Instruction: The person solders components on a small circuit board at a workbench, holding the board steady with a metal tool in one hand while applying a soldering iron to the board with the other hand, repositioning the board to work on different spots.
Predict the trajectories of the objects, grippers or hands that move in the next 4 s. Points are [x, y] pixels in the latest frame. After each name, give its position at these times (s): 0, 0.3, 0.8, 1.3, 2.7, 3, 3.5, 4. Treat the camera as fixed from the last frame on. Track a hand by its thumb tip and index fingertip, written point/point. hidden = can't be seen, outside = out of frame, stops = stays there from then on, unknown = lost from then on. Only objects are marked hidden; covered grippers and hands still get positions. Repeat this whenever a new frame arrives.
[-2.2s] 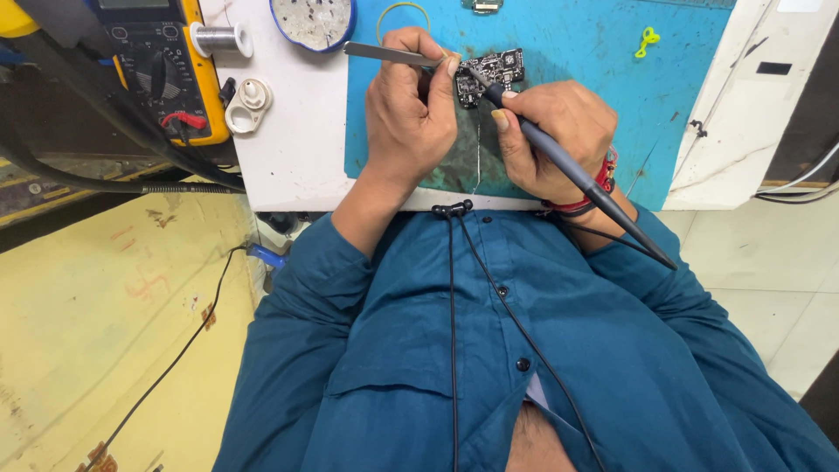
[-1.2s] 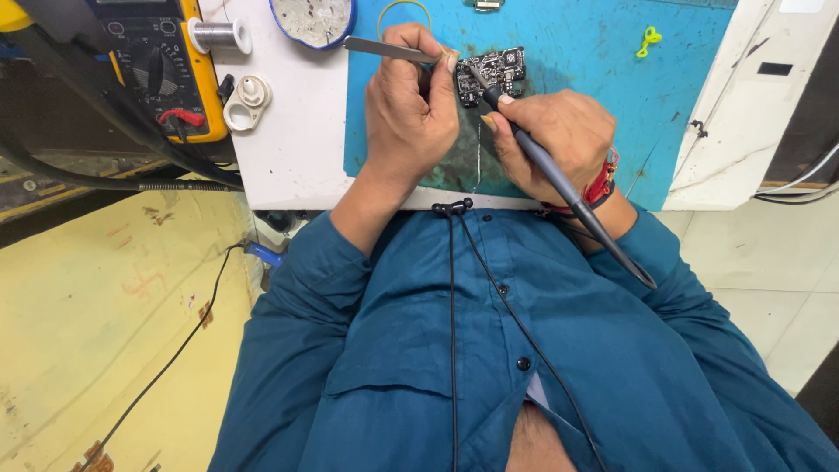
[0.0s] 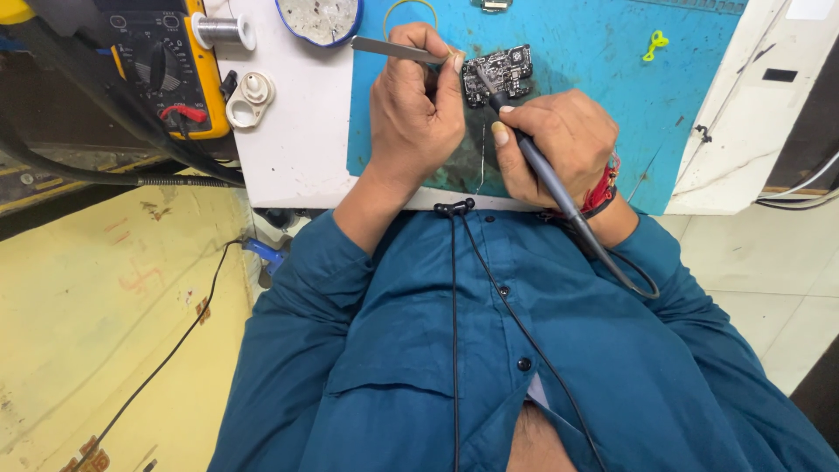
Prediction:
blue-grey soldering iron: [539, 163] [536, 167] [536, 166] [536, 165] [572, 146] [576, 146] [576, 150] [568, 151]
right hand: [499, 121]/[510, 115] [498, 121]/[507, 115] [498, 123]/[504, 115] [497, 122]/[503, 114] [505, 101]/[526, 98] stops

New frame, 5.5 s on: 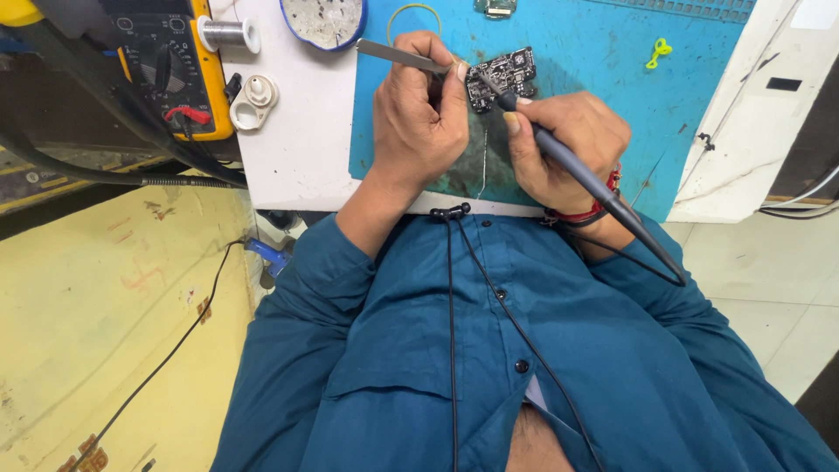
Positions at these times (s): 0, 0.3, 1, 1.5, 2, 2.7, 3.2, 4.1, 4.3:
metal tweezers: [406, 59] [406, 59] [406, 59] [407, 58] [407, 58] [406, 60] [403, 67] [424, 81] [425, 82]
left hand: [459, 67]/[444, 55] [459, 67]/[444, 55] [460, 65]/[445, 54] [461, 65]/[446, 57] [458, 67]/[443, 55] [459, 67]/[444, 55] [457, 68]/[441, 56] [461, 76]/[454, 70] [463, 76]/[456, 72]

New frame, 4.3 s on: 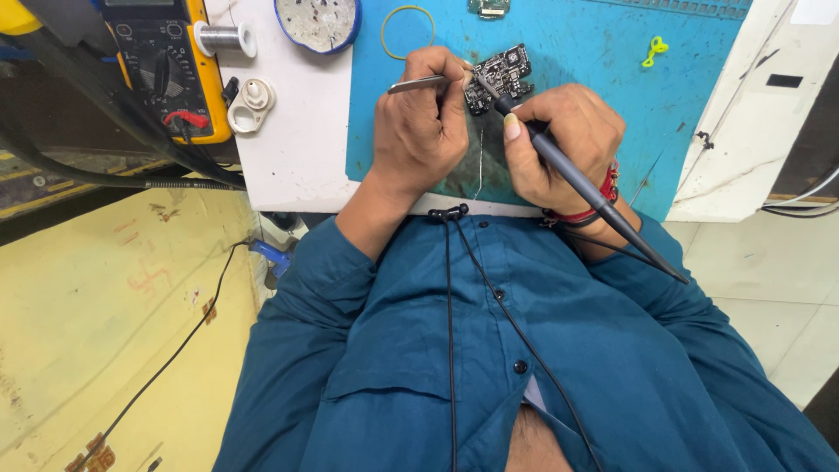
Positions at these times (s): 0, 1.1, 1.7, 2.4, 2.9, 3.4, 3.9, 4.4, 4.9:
metal tweezers: [423, 83] [413, 75] [415, 76] [415, 75] [413, 75] [415, 76] [414, 76] stops

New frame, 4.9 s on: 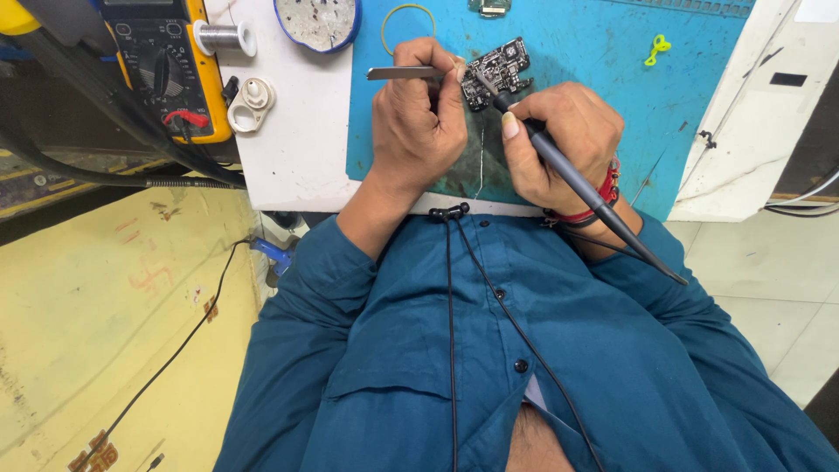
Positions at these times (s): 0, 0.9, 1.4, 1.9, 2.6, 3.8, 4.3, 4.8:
small black circuit board: [496, 72] [494, 66] [496, 67] [495, 66] [486, 73] [495, 91] stops
blue-grey soldering iron: [561, 163] [572, 158] [573, 157] [572, 158] [515, 110] [581, 152] stops
right hand: [509, 114]/[522, 114] [511, 110]/[522, 109] [509, 108]/[522, 108] [510, 109]/[521, 110] [495, 99]/[510, 44] [508, 111]/[521, 101] stops

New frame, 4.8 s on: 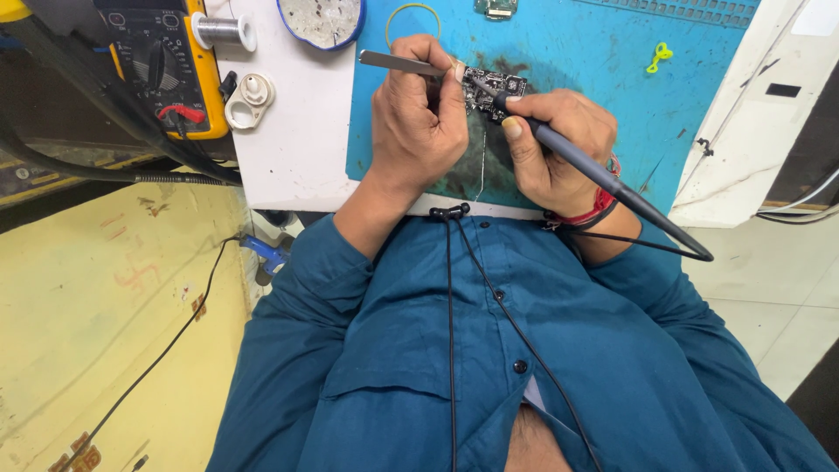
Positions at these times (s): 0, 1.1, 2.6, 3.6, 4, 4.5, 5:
right hand: [505, 115]/[517, 105] [511, 113]/[518, 108] [519, 102]/[527, 95] stops

